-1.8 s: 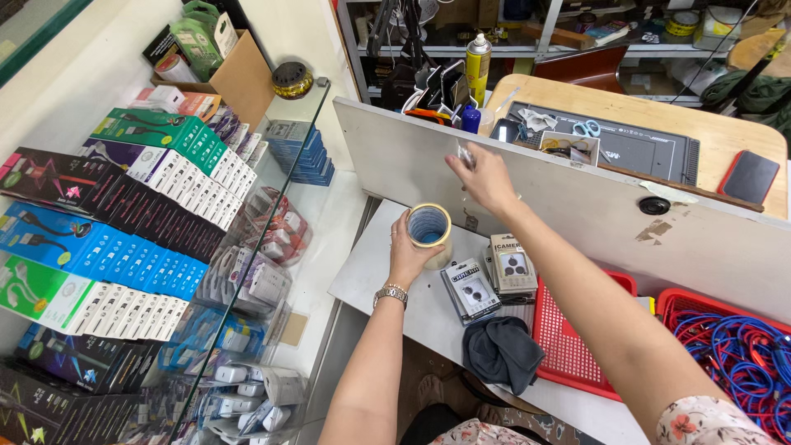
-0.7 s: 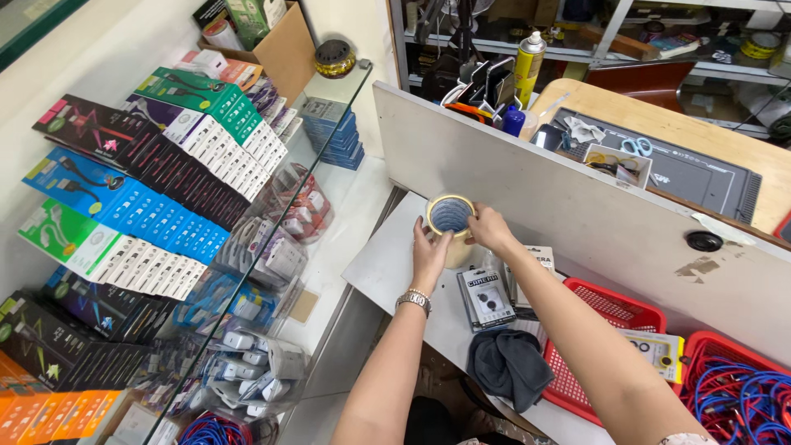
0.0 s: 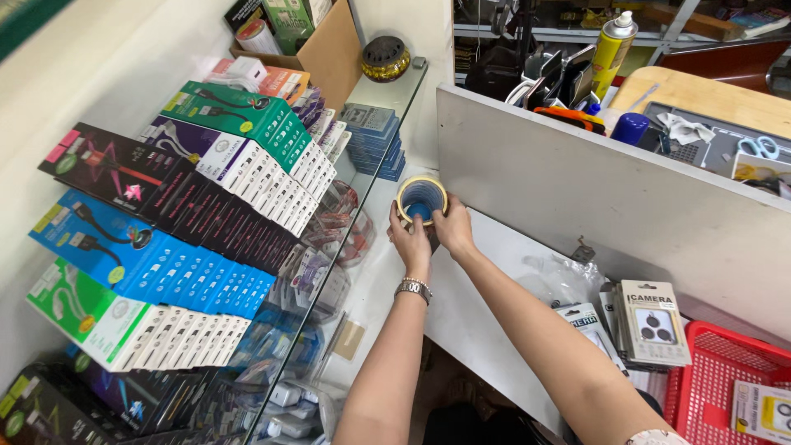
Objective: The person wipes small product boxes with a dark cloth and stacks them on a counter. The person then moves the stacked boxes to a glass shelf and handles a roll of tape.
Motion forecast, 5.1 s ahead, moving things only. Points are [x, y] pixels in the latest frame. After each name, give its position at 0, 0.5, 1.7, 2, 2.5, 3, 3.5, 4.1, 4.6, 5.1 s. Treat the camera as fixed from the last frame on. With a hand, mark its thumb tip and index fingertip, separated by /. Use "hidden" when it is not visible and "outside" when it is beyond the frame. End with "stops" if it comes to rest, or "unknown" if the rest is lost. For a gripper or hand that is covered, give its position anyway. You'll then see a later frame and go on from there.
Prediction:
stack of beige tape rolls: [421, 206] [412, 182] [409, 143] stops
stack of black-and-white camera lens boxes: [591, 336] [591, 336] [591, 336] [591, 336] [591, 336] [591, 336] [591, 336] [591, 336] [582, 330] [574, 318]
stack of beige camera lens boxes: [650, 325] [650, 325] [650, 325] [650, 325] [650, 325] [650, 325] [650, 325] [647, 305] [661, 315] [661, 315]
left hand: [417, 216]/[392, 202] [403, 191]/[391, 185] [410, 193]/[413, 187] [438, 191]/[446, 188] [555, 233]/[562, 227] [576, 265]/[569, 255] [578, 294]/[571, 281] [593, 264]/[594, 273] [528, 294]/[506, 296] [558, 316]/[548, 318]
right hand: [438, 213]/[444, 194] [415, 189]/[423, 186] [423, 167]/[423, 171] [453, 184]/[444, 184] [572, 235]/[569, 231] [647, 278]/[632, 276] [681, 290]/[660, 286] [648, 270]/[614, 281] [610, 278]/[589, 282] [574, 346]/[581, 322]

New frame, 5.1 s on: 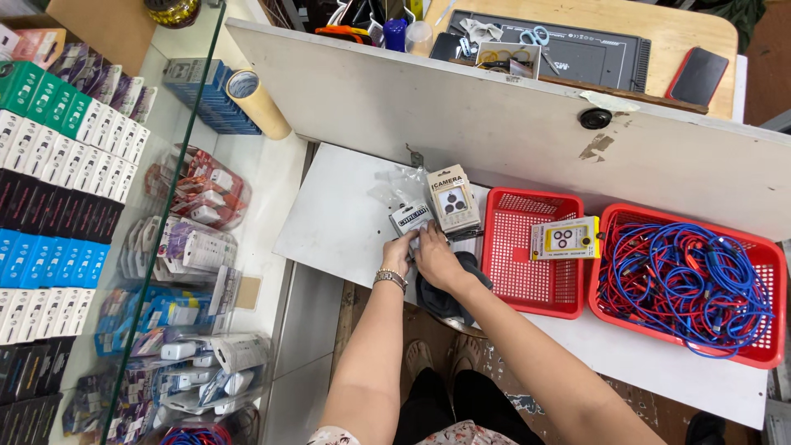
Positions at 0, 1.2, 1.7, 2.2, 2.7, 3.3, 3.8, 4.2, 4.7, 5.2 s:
stack of black-and-white camera lens boxes: [414, 227] [381, 233] [370, 230] [339, 217] [298, 214] [257, 174] [249, 157] [233, 151] [221, 145] [210, 133]
left hand: [416, 231]/[414, 236] [392, 255]/[368, 224] [378, 248]/[367, 221] [342, 218]/[342, 199] [299, 211]/[306, 204] [269, 181]/[269, 187] [260, 167]/[263, 172] [248, 165]/[246, 165] [245, 167]/[243, 164] [267, 166]/[271, 159]
right hand: [418, 250]/[424, 229] [404, 252]/[410, 208] [387, 233]/[392, 200] [355, 205]/[366, 188] [324, 218]/[333, 206] [280, 174]/[287, 175] [264, 156]/[270, 160] [259, 153]/[258, 155] [253, 145]/[250, 148] [285, 151]/[285, 155]

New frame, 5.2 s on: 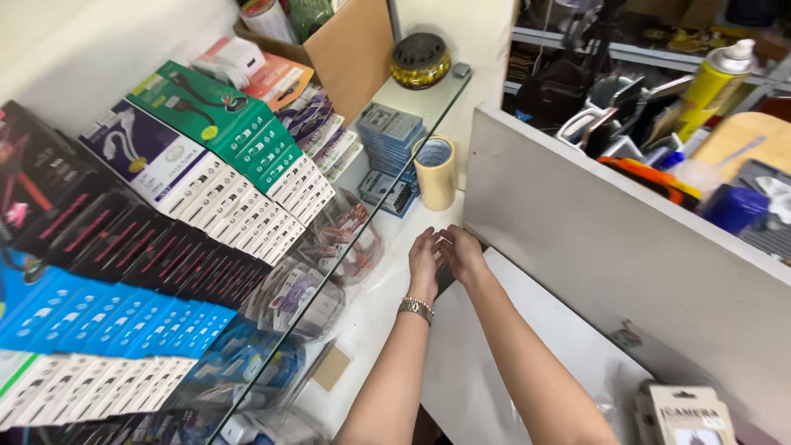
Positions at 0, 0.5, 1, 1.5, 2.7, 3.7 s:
stack of beige camera lens boxes: [687, 420] [687, 420] [687, 420] [676, 390] [636, 384] [648, 420]
left hand: [430, 239]/[433, 229] [545, 306]/[551, 288] [646, 370]/[636, 343] [632, 363]/[622, 367] [629, 371]/[629, 371] outside/[612, 356]
right hand: [452, 226]/[445, 226] [569, 298]/[559, 279] [692, 364]/[665, 343] [742, 395]/[740, 374] [668, 358]/[654, 373] outside/[673, 387]

